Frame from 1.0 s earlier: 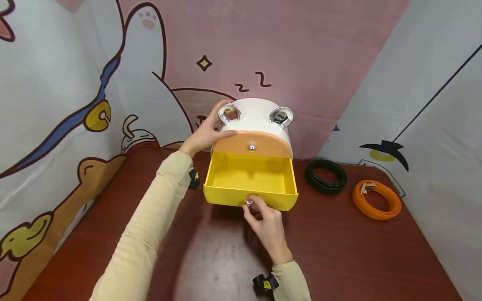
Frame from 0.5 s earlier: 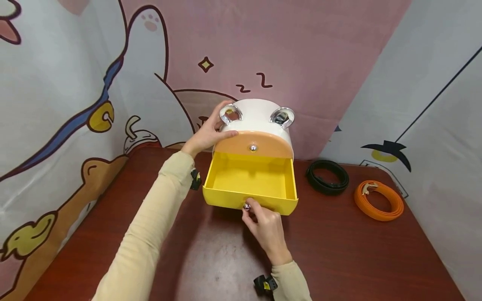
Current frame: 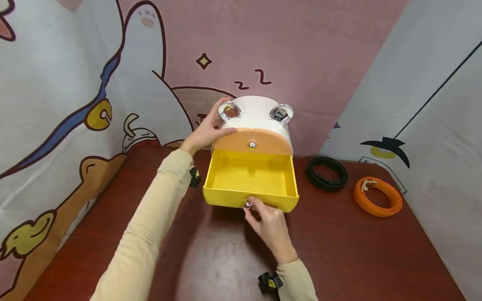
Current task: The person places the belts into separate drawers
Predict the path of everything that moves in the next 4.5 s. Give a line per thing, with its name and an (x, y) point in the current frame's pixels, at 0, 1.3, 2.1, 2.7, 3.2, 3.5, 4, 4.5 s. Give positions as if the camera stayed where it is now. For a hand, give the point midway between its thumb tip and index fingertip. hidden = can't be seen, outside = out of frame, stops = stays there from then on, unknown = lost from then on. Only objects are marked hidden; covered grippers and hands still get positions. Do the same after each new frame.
right hand: (252, 207) (295, 177) (320, 180) (336, 190) (353, 197) (368, 196) (388, 196) (400, 199)

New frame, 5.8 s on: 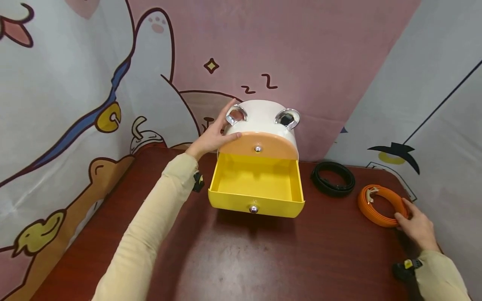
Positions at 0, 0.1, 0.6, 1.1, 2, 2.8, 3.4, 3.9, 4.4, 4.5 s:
coiled orange belt: (383, 206) (383, 206) (381, 203) (384, 198) (367, 187) (345, 186) (334, 180) (326, 178) (315, 177) (312, 176)
right hand: (409, 205) (408, 205) (407, 205) (414, 203) (397, 189) (374, 186) (363, 177) (353, 173) (342, 169) (339, 168)

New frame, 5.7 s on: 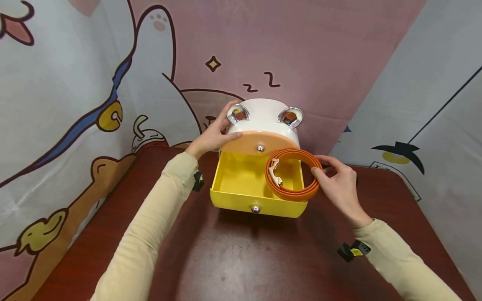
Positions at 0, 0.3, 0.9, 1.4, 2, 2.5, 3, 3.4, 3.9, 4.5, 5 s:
coiled orange belt: (294, 174) (289, 174) (282, 174) (277, 175) (268, 174) (264, 175) (263, 178) (253, 173) stops
right hand: (319, 162) (314, 161) (307, 162) (302, 163) (293, 163) (286, 164) (282, 166) (283, 168) (273, 191) (261, 214) (260, 213)

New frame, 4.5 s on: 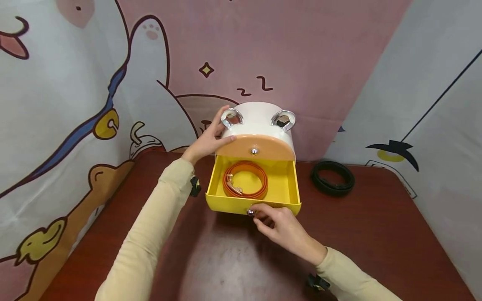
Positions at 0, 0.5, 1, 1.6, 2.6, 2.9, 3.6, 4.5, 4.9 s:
yellow drawer: (253, 189) (253, 189) (253, 189) (253, 188) (253, 177) (253, 175) (254, 172) (255, 167) (255, 167)
right hand: (256, 216) (255, 215) (255, 216) (254, 215) (254, 196) (254, 190) (256, 181) (257, 171) (256, 170)

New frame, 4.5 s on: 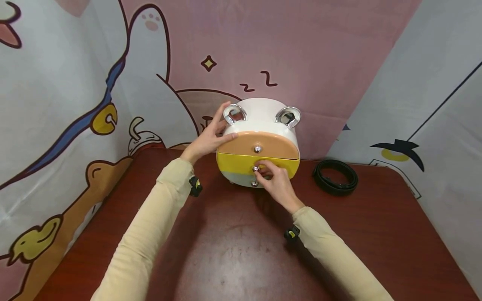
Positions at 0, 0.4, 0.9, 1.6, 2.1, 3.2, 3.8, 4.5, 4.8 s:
pale green drawer: (251, 180) (251, 180) (251, 180) (251, 180) (251, 180) (254, 179) (255, 184) (255, 189) (253, 192)
right hand: (260, 169) (259, 169) (259, 169) (261, 171) (260, 184) (257, 184) (257, 189) (255, 204) (254, 211)

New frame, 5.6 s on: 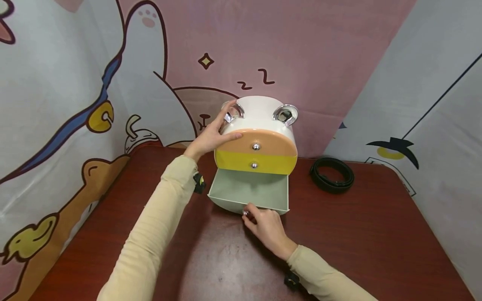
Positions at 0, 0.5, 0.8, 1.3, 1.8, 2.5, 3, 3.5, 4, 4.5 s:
right hand: (249, 215) (249, 215) (253, 219) (252, 222) (266, 205) (305, 183) (326, 178) (342, 174) (351, 170) (355, 175)

